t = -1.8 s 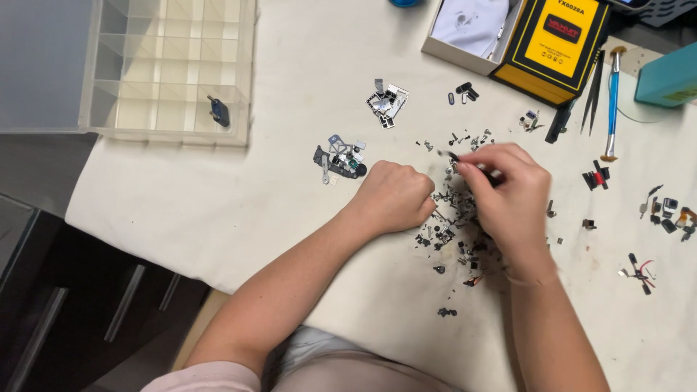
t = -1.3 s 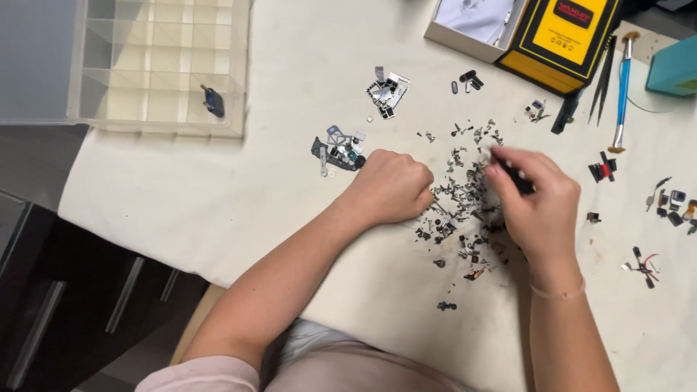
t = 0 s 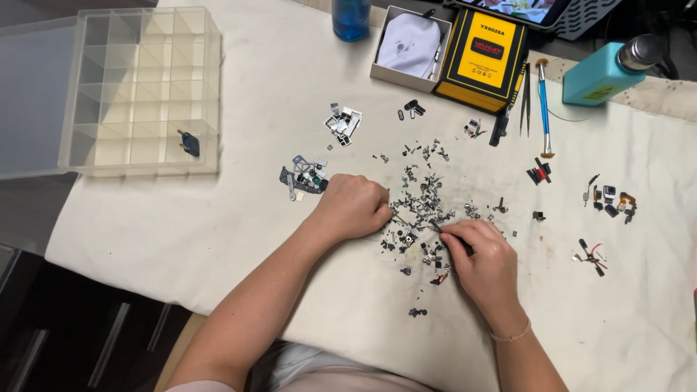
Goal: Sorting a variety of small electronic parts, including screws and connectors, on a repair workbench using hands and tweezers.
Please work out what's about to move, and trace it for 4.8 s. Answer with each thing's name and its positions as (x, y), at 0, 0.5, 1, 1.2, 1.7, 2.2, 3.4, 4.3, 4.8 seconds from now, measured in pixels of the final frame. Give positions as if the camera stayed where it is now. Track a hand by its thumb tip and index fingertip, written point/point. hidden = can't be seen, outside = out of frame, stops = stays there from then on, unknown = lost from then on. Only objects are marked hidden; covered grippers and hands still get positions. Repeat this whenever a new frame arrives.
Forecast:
black curved-tip tweezers: (453, 237) (471, 222) (496, 146) (497, 145) (498, 144) (517, 140) (529, 152) (526, 152) (532, 153)
right hand: (445, 233)/(441, 230) (456, 217)/(454, 212) (489, 141)/(488, 133) (490, 140)/(491, 133) (490, 144)/(494, 130) (514, 136)/(522, 125) (543, 133)/(548, 143) (541, 135)/(547, 142) (540, 135)/(532, 140)

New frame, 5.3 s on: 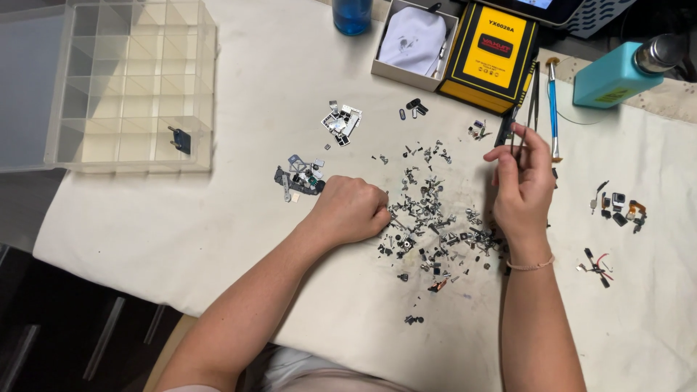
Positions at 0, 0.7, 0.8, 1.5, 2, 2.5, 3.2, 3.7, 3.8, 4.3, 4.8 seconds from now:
black curved-tip tweezers: (516, 148) (459, 164) (461, 167) (449, 181) (449, 178) (444, 189) (448, 190) (444, 190) (448, 190) (469, 189) (449, 197)
right hand: (507, 153)/(514, 127) (451, 163)/(447, 153) (454, 166)/(449, 157) (444, 182)/(436, 174) (444, 179)/(437, 168) (440, 192)/(431, 178) (443, 194)/(435, 184) (438, 197)/(430, 184) (444, 196)/(437, 184) (463, 197)/(457, 181) (434, 195)/(429, 182)

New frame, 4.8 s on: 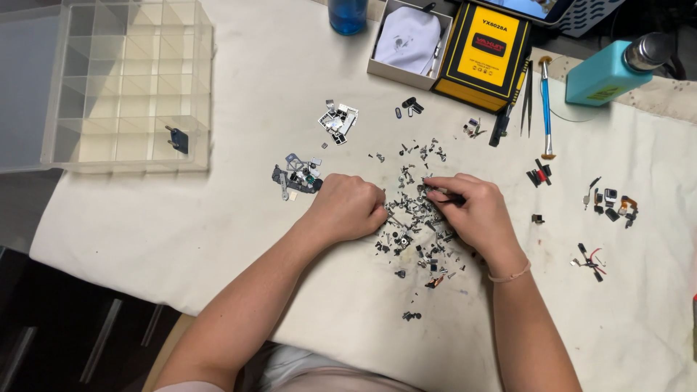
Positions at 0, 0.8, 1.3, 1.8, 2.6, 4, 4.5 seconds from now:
black curved-tip tweezers: (444, 194) (435, 200) (450, 197) (435, 210) (440, 206) stops
left hand: (374, 204)/(364, 220) (373, 208)/(364, 224) (391, 200)/(379, 210) (405, 211)/(409, 201) (403, 205)/(410, 198) (407, 205)/(412, 197) (406, 214)/(408, 203)
right hand: (430, 192)/(424, 180) (429, 202)/(427, 197) (435, 191)/(433, 191) (412, 202)/(409, 203) (414, 203)/(419, 190) (412, 207)/(414, 204) (417, 203)/(416, 202)

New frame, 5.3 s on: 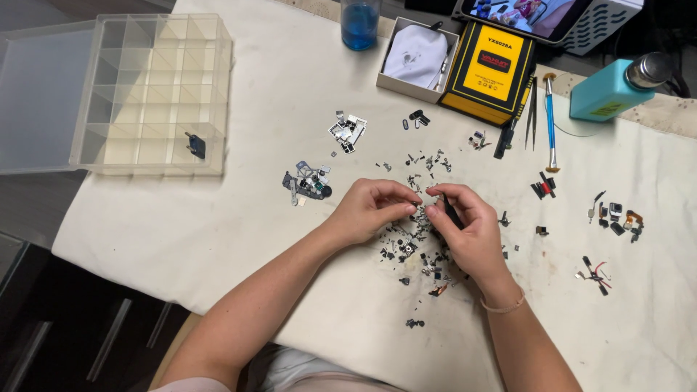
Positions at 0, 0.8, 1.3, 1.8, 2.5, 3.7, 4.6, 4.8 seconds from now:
black curved-tip tweezers: (451, 211) (436, 207) (435, 213) (436, 204) (458, 202) (640, 256) (631, 234) (556, 239)
tiny silver flex connector: (419, 206) (412, 190) (418, 208) (419, 205) (442, 190) (630, 236) hidden hidden
left hand: (415, 210)/(421, 198) (409, 195)/(407, 188) (413, 207)/(414, 201) (412, 208)/(414, 201) (412, 200)/(413, 190) (398, 205)/(395, 216) stops
right hand: (427, 206)/(429, 190) (427, 205)/(421, 189) (422, 211)/(420, 194) (427, 209)/(425, 193) (453, 200)/(452, 186) (632, 252)/(626, 265) (625, 238)/(635, 227) (563, 247)/(566, 231)

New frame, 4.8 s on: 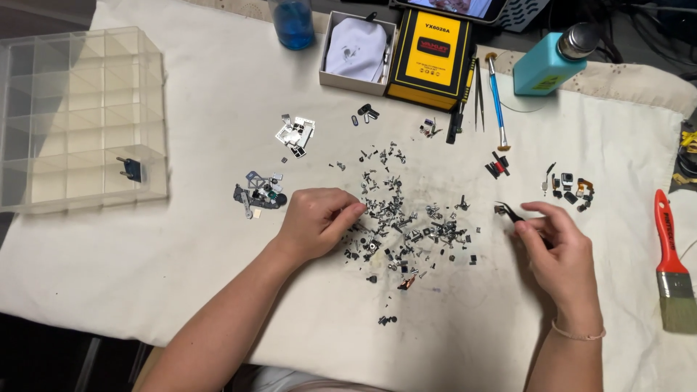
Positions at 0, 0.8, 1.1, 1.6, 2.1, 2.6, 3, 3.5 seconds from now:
black curved-tip tweezers: (516, 218) (534, 228) (521, 220) (520, 224) (523, 217) (509, 213) (512, 211) (535, 219)
right hand: (523, 226)/(524, 209) (528, 230)/(532, 225) (531, 226)/(529, 225) (527, 228)/(524, 228) (501, 209)/(518, 197) (500, 205)/(505, 204) (504, 208)/(509, 198) (514, 212)/(515, 212)

